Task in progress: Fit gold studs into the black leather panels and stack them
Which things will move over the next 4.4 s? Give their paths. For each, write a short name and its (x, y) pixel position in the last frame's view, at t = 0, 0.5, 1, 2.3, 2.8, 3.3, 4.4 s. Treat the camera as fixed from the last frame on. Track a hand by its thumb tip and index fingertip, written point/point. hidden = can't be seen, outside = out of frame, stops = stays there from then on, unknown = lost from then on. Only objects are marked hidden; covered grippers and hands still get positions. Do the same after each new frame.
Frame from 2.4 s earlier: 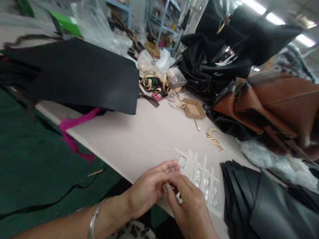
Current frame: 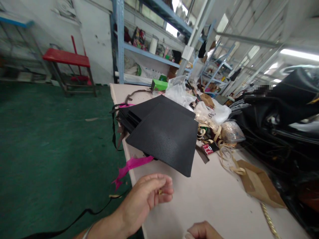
black leather panel: (167, 138) (172, 152) outside outside outside outside outside
small gold stud: (159, 193) hidden hidden hidden hidden hidden outside
left hand: (168, 182)/(170, 182) (178, 174)/(172, 180) outside unknown

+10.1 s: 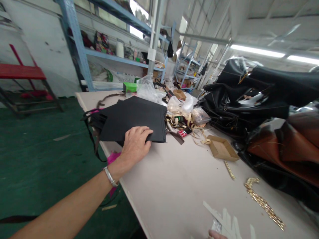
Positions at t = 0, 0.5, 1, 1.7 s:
black leather panel: (135, 121) (193, 207) outside outside
left hand: (150, 139)/(152, 133) (174, 222)/(185, 227) (171, 225)/(177, 203) outside/(188, 202)

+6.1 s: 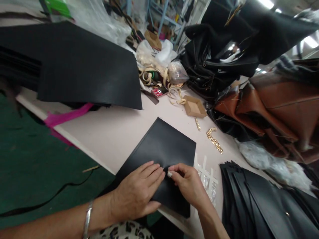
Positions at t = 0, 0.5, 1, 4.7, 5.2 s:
black leather panel: (159, 163) (160, 160) (161, 158) (292, 233) (284, 227)
bundle of studded black leather panels: (269, 206) (269, 206) (269, 206) (276, 233) (264, 222)
small gold stud: (165, 169) (164, 169) (163, 169) outside (294, 235)
right hand: (171, 172)/(168, 172) (165, 168)/(163, 166) (168, 170)/(167, 171) outside outside

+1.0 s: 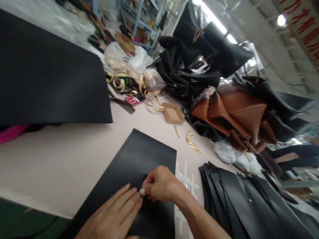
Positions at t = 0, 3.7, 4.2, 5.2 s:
black leather panel: (137, 179) (254, 219) (248, 215) (244, 212)
bundle of studded black leather panels: (239, 202) (245, 223) (236, 216) (244, 223)
small gold stud: (140, 193) (265, 231) (255, 220) (253, 221)
left hand: (138, 236)/(141, 208) (238, 204)/(214, 183) (232, 196)/(214, 182) (226, 204)/(209, 184)
right hand: (147, 192)/(144, 195) outside outside outside

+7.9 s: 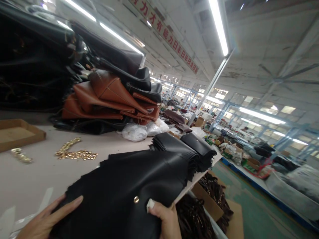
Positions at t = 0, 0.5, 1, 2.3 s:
black leather panel: (130, 193) (185, 130) (187, 141) (186, 144)
bundle of studded black leather panels: (125, 199) (183, 136) (185, 147) (185, 150)
small gold stud: (136, 199) (192, 132) (192, 140) (191, 143)
right hand: (151, 206)/(157, 191) (194, 138)/(194, 137) (194, 146)/(193, 146) (164, 185)/(166, 181)

